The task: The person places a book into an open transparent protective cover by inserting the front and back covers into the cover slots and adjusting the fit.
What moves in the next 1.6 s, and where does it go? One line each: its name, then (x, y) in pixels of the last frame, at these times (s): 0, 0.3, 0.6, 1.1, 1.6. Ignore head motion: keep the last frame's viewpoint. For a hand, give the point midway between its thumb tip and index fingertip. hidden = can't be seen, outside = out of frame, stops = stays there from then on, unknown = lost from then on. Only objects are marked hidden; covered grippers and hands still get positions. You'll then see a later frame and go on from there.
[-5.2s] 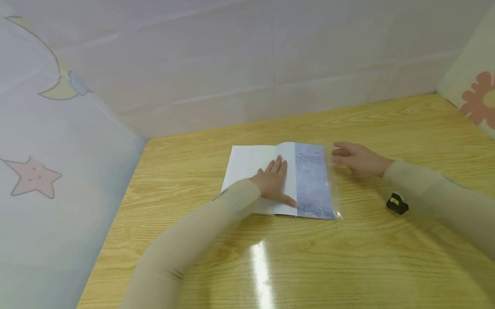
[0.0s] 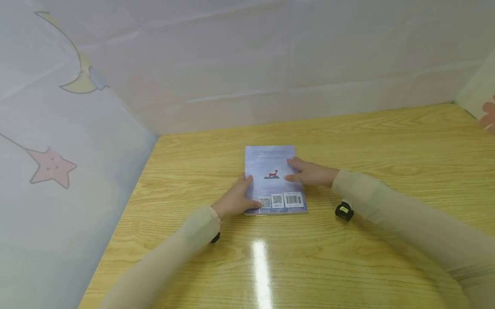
left hand: (262, 189) (268, 191) (268, 191) (271, 191) (279, 187)
right hand: (291, 167) (294, 175) (293, 177) (296, 176) (306, 157)

